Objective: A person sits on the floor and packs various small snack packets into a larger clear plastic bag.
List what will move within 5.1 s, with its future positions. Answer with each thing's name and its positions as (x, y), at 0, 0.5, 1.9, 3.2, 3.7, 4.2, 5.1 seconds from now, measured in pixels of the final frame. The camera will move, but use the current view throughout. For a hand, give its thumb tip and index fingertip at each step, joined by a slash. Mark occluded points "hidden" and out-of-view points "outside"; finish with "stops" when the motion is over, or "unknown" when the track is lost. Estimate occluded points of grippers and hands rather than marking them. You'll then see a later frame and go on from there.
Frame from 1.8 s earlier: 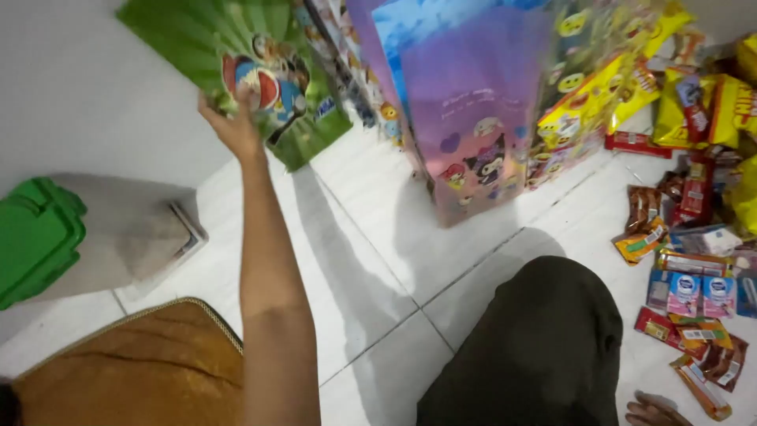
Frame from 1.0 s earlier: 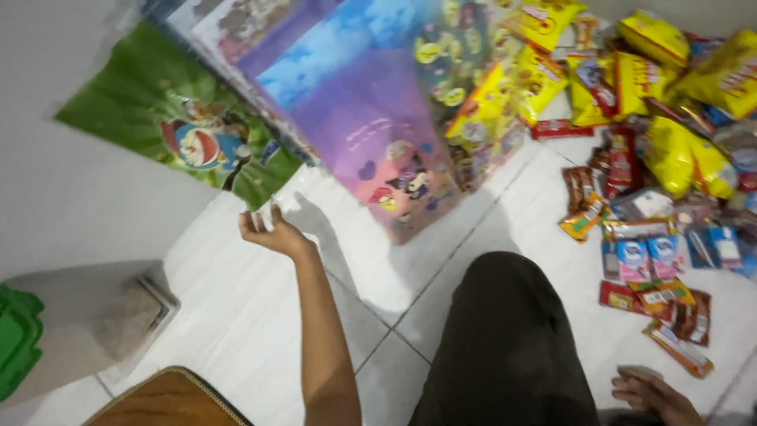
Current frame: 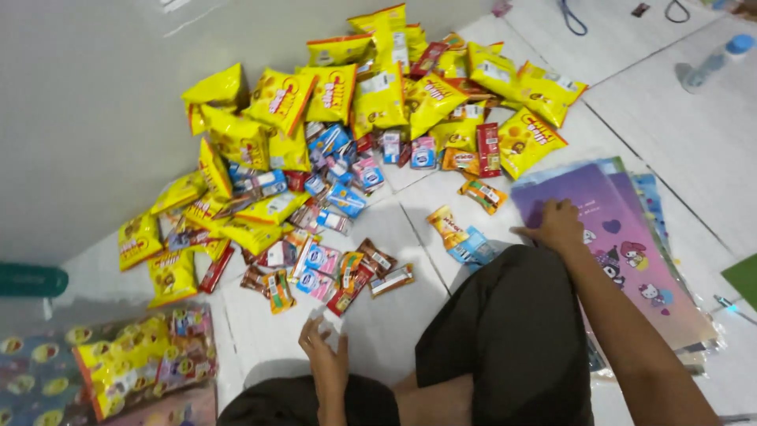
purple-pink Kuromi plastic bag: (615, 254) (613, 250) (312, 294) (341, 261) (343, 261) (343, 258) (346, 254)
left hand: (344, 336)/(323, 317) (365, 344)/(346, 319) (275, 316)/(278, 308) (348, 325)/(332, 311) (351, 314)/(359, 315) (353, 328)/(362, 290) (328, 292)/(300, 291)
right hand: (515, 231)/(545, 209) (542, 218)/(541, 221) (370, 321)/(368, 327) (415, 295)/(418, 284) (413, 301)/(415, 289) (390, 289)/(386, 278) (409, 286)/(391, 278)

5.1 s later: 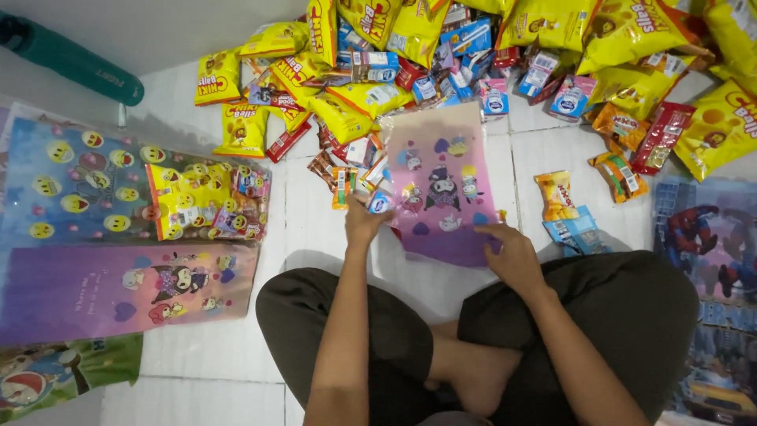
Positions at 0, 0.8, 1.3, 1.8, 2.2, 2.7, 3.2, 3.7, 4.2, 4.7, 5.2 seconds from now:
purple-pink Kuromi plastic bag: (441, 187) (440, 186) (434, 190) (432, 194) (425, 194) stops
small pink milk carton: (378, 204) (406, 234) (426, 256) (421, 259) (420, 256) stops
yellow-orange snack packet: (556, 195) (556, 195) (556, 195) (547, 191) (457, 254) (457, 243) (445, 238) stops
slim orange wafer bar: hidden hidden hidden (495, 220) (495, 220) (495, 220) (495, 220) (497, 223) (526, 197) (454, 237) (453, 244)
left hand: (395, 214)/(365, 201) (434, 239)/(439, 229) (422, 255)/(427, 236) (420, 270)/(424, 251) (422, 269)/(419, 244) (428, 271)/(416, 231) (424, 271)/(412, 233) (421, 268)/(413, 233) (421, 265)/(412, 232) stops
right hand: (487, 245)/(471, 230) (494, 253)/(475, 231) (483, 233)/(479, 226) (536, 213)/(539, 198) (462, 265)/(459, 251) (462, 255)/(454, 238) (463, 240)/(456, 229) (489, 232)/(496, 213) (530, 211)/(542, 210) (452, 238)/(451, 223) (475, 232)/(474, 216)

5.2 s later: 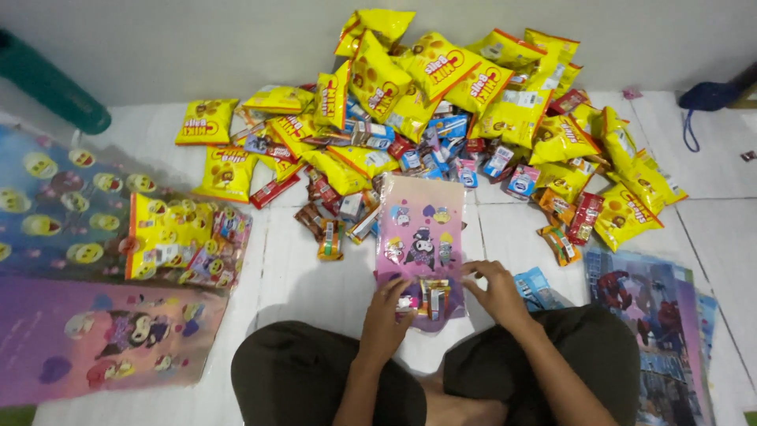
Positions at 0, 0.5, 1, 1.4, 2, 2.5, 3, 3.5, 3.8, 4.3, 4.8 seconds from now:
red wafer packet: (583, 219) (583, 219) (570, 219) (541, 220) (435, 299) (431, 290) stops
small lilac snack packet: hidden hidden hidden hidden hidden hidden hidden (436, 135) (438, 135) (439, 216) (436, 294)
left hand: (413, 310)/(410, 280) (408, 295)/(405, 276) (399, 293)/(398, 275) (405, 290)/(404, 274) (402, 291)/(400, 276) (386, 282)/(386, 273) (373, 268)/(374, 263) (370, 263)/(371, 260) (369, 259)/(371, 257) (368, 266)/(370, 263) (366, 271)/(368, 266)
right hand: (462, 282)/(461, 269) (561, 240)/(566, 240) (563, 232)/(572, 233) (554, 234)/(563, 230) (442, 298)/(437, 284) (478, 263)/(475, 257) (450, 203)/(447, 186) (438, 158)/(436, 139) (443, 151)/(438, 142) (451, 213)/(451, 211) (447, 288)/(439, 286)

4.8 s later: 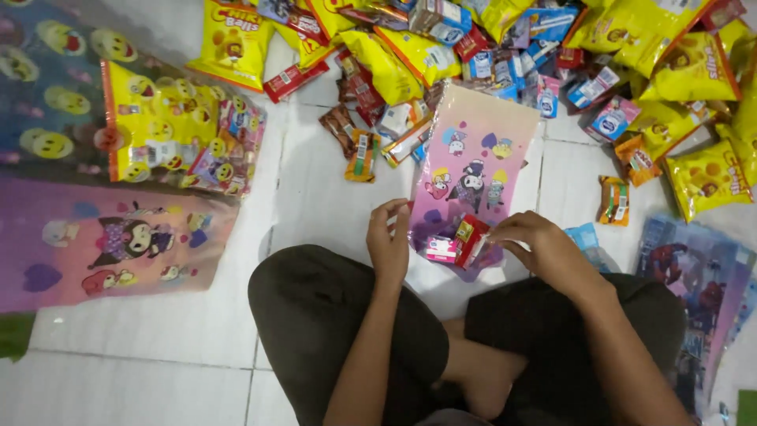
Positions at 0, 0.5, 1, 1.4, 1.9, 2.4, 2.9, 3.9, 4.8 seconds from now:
purple-pink Kuromi plastic bag: (471, 182) (467, 181) (467, 181) (467, 181) (467, 184) (470, 185) (469, 177) (471, 194) (528, 215)
small pink milk carton: (441, 248) (441, 248) (441, 248) (441, 248) (441, 248) (441, 248) (445, 247) (454, 232) hidden
small brown chocolate packet: (343, 124) (339, 114) (320, 92) (437, 194) (474, 240) (472, 242) (473, 235) (481, 225) hidden
left hand: (403, 208)/(405, 201) (325, 97)/(329, 81) (315, 79)/(318, 78) (444, 190)/(442, 186) (480, 251)/(479, 243) (409, 252)/(416, 238) (404, 240)/(409, 238) (422, 243)/(423, 236) (443, 237)/(448, 236)
right hand: (498, 245)/(489, 242) (522, 237)/(517, 227) (531, 238)/(525, 230) (511, 249)/(513, 241) (498, 262)/(499, 249) (493, 259)/(497, 253) (502, 251)/(502, 249) (496, 241)/(500, 242) (587, 233)/(592, 242)

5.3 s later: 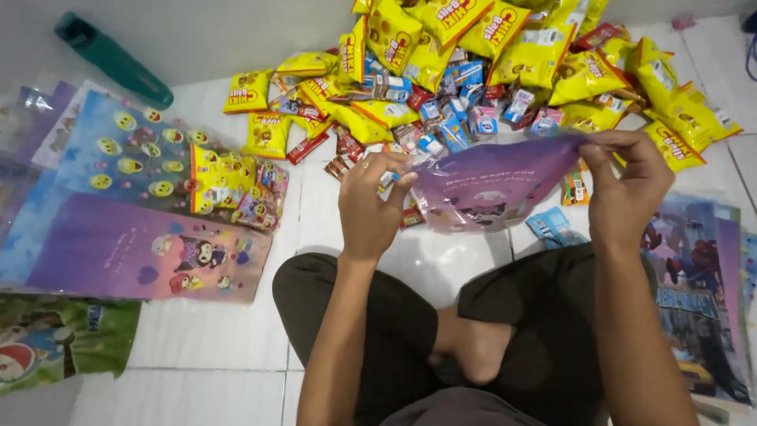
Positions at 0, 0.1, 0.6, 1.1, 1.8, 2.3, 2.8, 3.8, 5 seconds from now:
purple-pink Kuromi plastic bag: (487, 187) (481, 196) (464, 200) (461, 161) (463, 166) (461, 164) (472, 163) (449, 193) (412, 192)
left hand: (417, 172)/(407, 176) (415, 175)/(406, 183) (434, 259)/(409, 218) (443, 228)/(432, 222) (444, 241)/(440, 225) (441, 236)/(433, 224) (449, 245)/(434, 226) (424, 241)/(410, 221) (408, 233)/(372, 220)
right hand: (588, 142)/(595, 141) (571, 149)/(581, 150) (468, 255)/(486, 230) (465, 240)/(468, 228) (477, 243)/(476, 233) (471, 253)/(470, 236) (467, 250)/(478, 240) (476, 238)/(479, 230) (517, 228)/(527, 218)

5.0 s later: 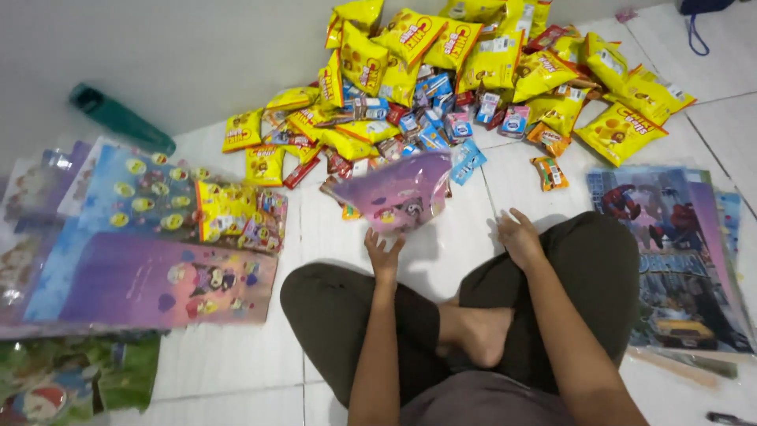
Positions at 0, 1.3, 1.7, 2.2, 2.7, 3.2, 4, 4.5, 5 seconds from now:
purple-pink Kuromi plastic bag: (396, 193) (396, 193) (396, 193) (396, 193) (399, 190) (393, 181) (394, 174) (391, 177) (396, 182)
left hand: (402, 238)/(368, 232) (444, 259)/(430, 238) (444, 231)/(441, 218) (431, 233)/(426, 215) (361, 179)/(351, 174) (346, 165)/(352, 171) (351, 158)/(351, 162) (339, 173)/(346, 146) (332, 186)/(347, 152)
right hand: (503, 220)/(512, 210) (440, 255)/(444, 238) (447, 242)/(448, 231) (445, 235)/(457, 210) (421, 160)/(417, 142) (420, 148)/(421, 152) (409, 139)/(395, 136) (417, 134)/(403, 115) (419, 54)/(425, 67)

